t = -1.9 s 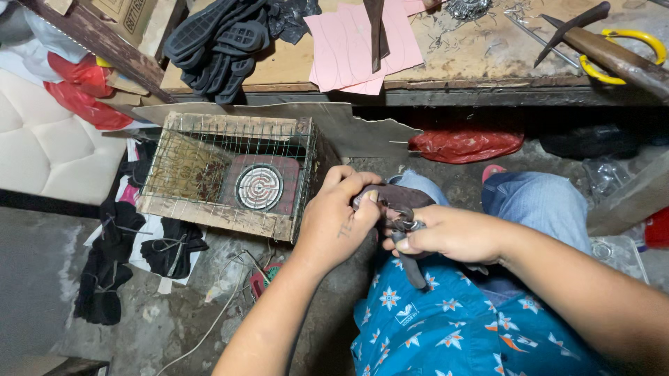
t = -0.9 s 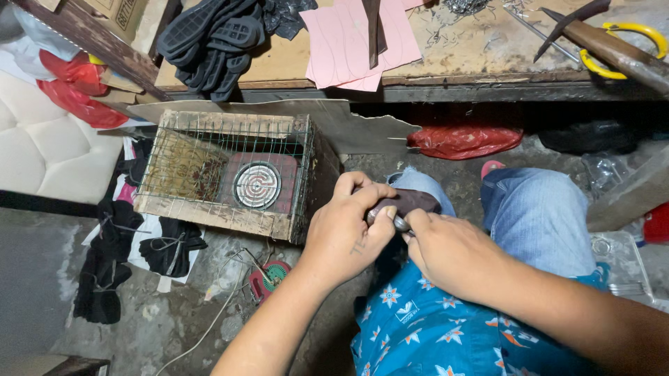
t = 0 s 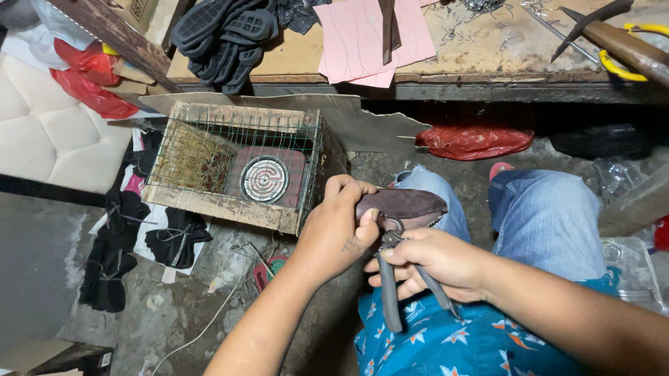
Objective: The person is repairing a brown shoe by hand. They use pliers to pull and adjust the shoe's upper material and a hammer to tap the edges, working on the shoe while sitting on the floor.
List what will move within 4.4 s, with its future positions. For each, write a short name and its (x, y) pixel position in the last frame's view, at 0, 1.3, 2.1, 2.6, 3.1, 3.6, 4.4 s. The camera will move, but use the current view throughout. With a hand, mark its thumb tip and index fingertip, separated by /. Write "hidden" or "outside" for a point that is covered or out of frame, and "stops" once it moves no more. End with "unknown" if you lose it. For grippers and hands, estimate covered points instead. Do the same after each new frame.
brown shoe with pink underside: (402, 206) (491, 207) (491, 216) (493, 213) (477, 212) (490, 207) (494, 200)
metal pliers with grey handles: (402, 269) (480, 244) (542, 293) stops
hammer with wooden handle: (622, 45) (622, 45) (622, 45) (615, 39) (532, 196) (494, 220) (487, 207)
left hand: (373, 215)/(373, 192) (433, 204)/(430, 197) (437, 214)/(432, 203) (436, 206)/(437, 199) (440, 212)/(432, 197) (450, 240)/(438, 188) (450, 231)/(442, 185)
right hand: (388, 251)/(372, 253) (480, 263)/(469, 227) (559, 218)/(556, 193) (619, 62)/(659, 40) (527, 222)/(518, 211) (492, 251)/(497, 226) (492, 240)/(498, 214)

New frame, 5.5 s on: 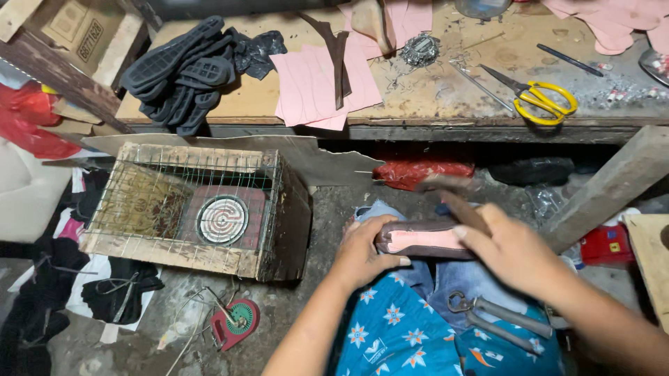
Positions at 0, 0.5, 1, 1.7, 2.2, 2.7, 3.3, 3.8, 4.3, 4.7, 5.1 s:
brown shoe with pink underside: (431, 239) (363, 268) (396, 275) (433, 272) (451, 250) (472, 226) (476, 222) (475, 223) (471, 227) (472, 233) (476, 236)
metal pliers with grey handles: (493, 316) (493, 316) (493, 316) (473, 323) (497, 253) (504, 247) (502, 245) (497, 246) (493, 252) (491, 252) (494, 258)
hammer with wooden handle: (463, 212) (533, 92) (542, 101) stops
left hand: (407, 264)/(399, 225) (319, 216)/(340, 194) (385, 223)/(396, 206) (467, 234)/(461, 203) (470, 245)/(483, 206) (476, 244)/(490, 215) (484, 241)/(495, 216) (478, 238)/(487, 214) (479, 242)/(487, 220) (478, 242)/(483, 222) (482, 248)/(488, 224)
right hand: (461, 232)/(477, 222) (532, 105)/(548, 91) (409, 241)/(410, 209) (469, 349)/(471, 306) (492, 272)/(490, 239) (502, 270)/(510, 258) (510, 262)/(509, 251) (504, 260)/(506, 251) (492, 268)/(494, 247) (498, 262)/(502, 253) (495, 270)/(502, 260)

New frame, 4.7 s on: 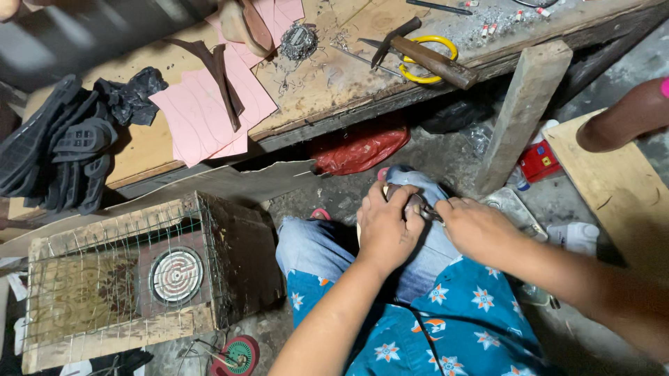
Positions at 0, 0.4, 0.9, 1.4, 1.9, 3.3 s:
brown shoe with pink underside: (410, 205) (414, 207) (412, 207) (413, 210) (413, 208) (393, 212)
metal pliers with grey handles: (434, 214) (439, 218) (440, 218) (448, 214) (458, 219) (478, 296)
left hand: (418, 211)/(416, 190) (422, 216)/(420, 191) (421, 216)/(421, 193) (419, 216)/(419, 193) (416, 216)/(416, 193) (387, 236)/(393, 189)
right hand: (445, 220)/(446, 210) (446, 227)/(450, 216) (441, 232)/(450, 215) (447, 242)/(444, 227) (442, 237)/(450, 233) (419, 84)/(442, 45)

